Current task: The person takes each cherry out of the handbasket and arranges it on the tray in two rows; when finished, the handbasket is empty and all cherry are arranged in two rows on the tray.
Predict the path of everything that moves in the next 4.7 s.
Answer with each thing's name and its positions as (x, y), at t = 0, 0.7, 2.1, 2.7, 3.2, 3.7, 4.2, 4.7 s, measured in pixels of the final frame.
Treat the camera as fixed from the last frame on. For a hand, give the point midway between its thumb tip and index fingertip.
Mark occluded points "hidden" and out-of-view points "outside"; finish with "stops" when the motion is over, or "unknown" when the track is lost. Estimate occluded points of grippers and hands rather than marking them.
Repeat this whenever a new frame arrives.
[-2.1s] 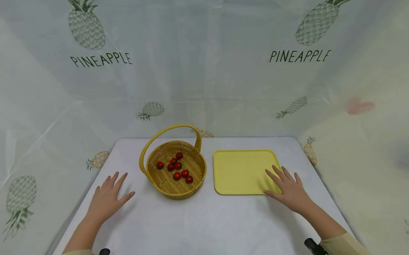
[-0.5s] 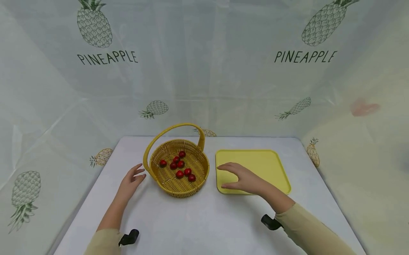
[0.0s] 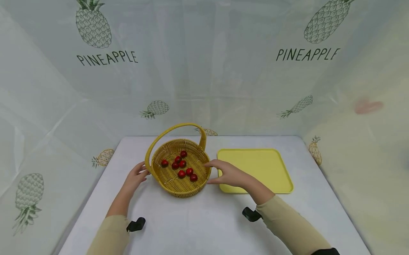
dark red cherry: (194, 178) (194, 178) (194, 178) (194, 178) (192, 178) (191, 173) (199, 167) (209, 163)
right hand: (206, 176) (195, 173) (192, 180) (193, 182) (192, 182) (191, 178) (198, 172) (208, 168)

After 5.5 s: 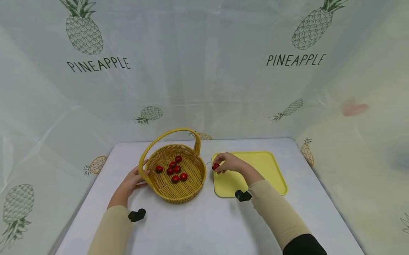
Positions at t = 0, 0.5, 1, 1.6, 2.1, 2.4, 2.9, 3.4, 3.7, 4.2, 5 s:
right hand: (215, 170) (220, 168) (220, 166) (220, 164) (219, 163) (219, 163) (219, 163) (221, 162) (221, 159) (212, 159) (189, 168)

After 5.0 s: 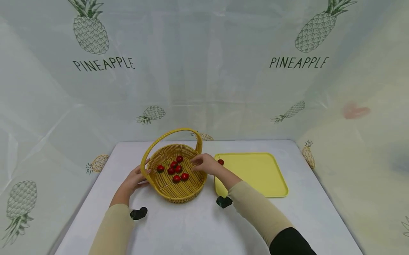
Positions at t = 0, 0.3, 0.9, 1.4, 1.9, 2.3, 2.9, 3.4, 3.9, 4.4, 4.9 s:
red cherry: (185, 176) (185, 176) (185, 176) (185, 176) (185, 177) (185, 178) (186, 175) (191, 173) (202, 170) (212, 165) (221, 162)
right hand: (190, 168) (187, 171) (185, 177) (184, 179) (184, 180) (184, 181) (184, 179) (189, 177) (201, 173) (212, 167) (221, 164)

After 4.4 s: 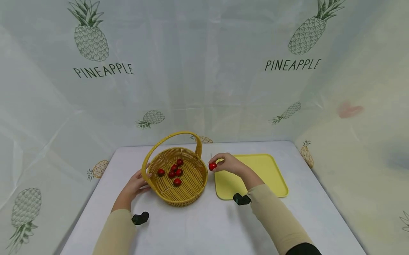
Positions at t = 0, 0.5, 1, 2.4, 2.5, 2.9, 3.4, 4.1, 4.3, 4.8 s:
red cherry: (212, 166) (221, 163) (226, 162) stops
right hand: (212, 169) (221, 165) (227, 164) (229, 165) (229, 165) (229, 165) (229, 165) (227, 158) (219, 158) (198, 164)

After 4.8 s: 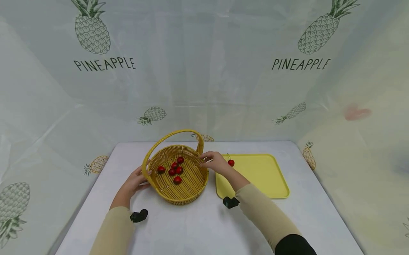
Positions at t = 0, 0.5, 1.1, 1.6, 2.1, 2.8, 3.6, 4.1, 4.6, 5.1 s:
red cherry: (177, 180) (177, 180) (177, 180) (177, 180) (177, 182) (179, 179) (187, 176) (196, 174) (208, 172) (220, 171)
right hand: (200, 163) (186, 170) (178, 177) (176, 182) (177, 186) (178, 184) (184, 182) (193, 180) (206, 177) (218, 176)

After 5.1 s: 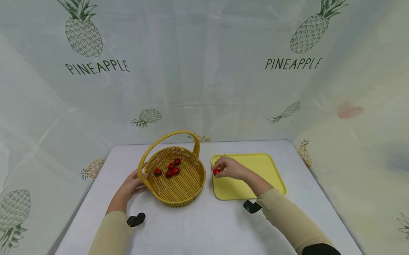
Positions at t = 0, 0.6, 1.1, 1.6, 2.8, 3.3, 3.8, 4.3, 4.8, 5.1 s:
red cherry: (217, 171) (229, 167) (235, 164) (238, 163) (236, 162) (236, 162) (236, 162) (235, 161) (235, 161) hidden
right hand: (214, 176) (227, 171) (235, 167) (237, 165) (237, 164) (236, 164) (236, 164) (238, 161) (227, 162) (217, 164)

